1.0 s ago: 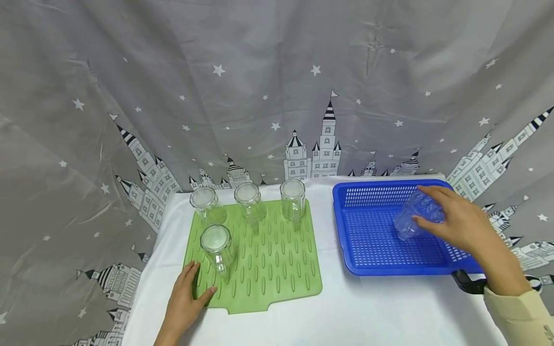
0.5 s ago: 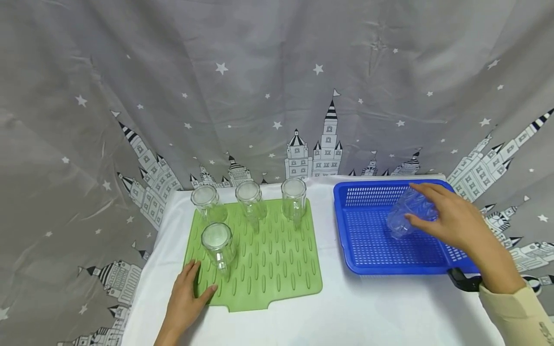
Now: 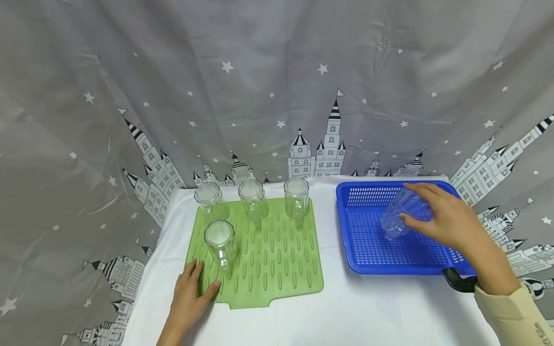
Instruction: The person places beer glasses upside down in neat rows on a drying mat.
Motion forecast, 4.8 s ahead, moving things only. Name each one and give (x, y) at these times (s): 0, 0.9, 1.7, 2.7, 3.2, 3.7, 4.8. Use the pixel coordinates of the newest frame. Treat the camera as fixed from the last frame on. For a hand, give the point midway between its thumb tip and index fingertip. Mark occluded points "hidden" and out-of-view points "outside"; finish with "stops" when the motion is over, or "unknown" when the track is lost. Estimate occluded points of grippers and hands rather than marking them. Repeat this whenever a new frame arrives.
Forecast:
clear glass beer mug: (403, 212) (385, 209) (361, 207) (332, 215) (323, 220) (312, 224) (293, 238)
left hand: (200, 269) (201, 275) (201, 276) (200, 276) (213, 286) (249, 272) (279, 249)
right hand: (391, 201) (370, 196) (347, 196) (316, 204) (306, 209) (294, 214) (275, 227)

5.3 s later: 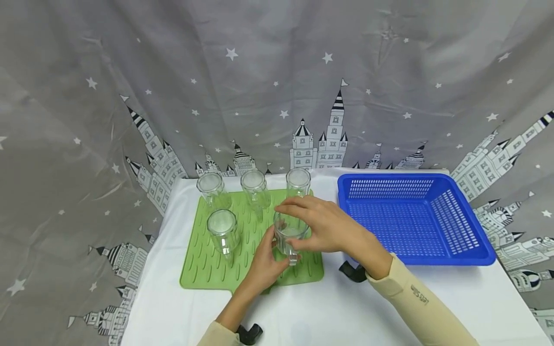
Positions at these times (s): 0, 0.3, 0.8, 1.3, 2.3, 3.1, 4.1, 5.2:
clear glass beer mug: (291, 234) (289, 233) (292, 233) (293, 235) (291, 234) (291, 234) (275, 236) (280, 227)
left hand: (281, 237) (280, 238) (278, 238) (277, 240) (269, 243) (263, 238) (265, 224) (270, 217)
right hand: (272, 225) (271, 226) (276, 224) (285, 223) (294, 223) (298, 218) (303, 212) (310, 213)

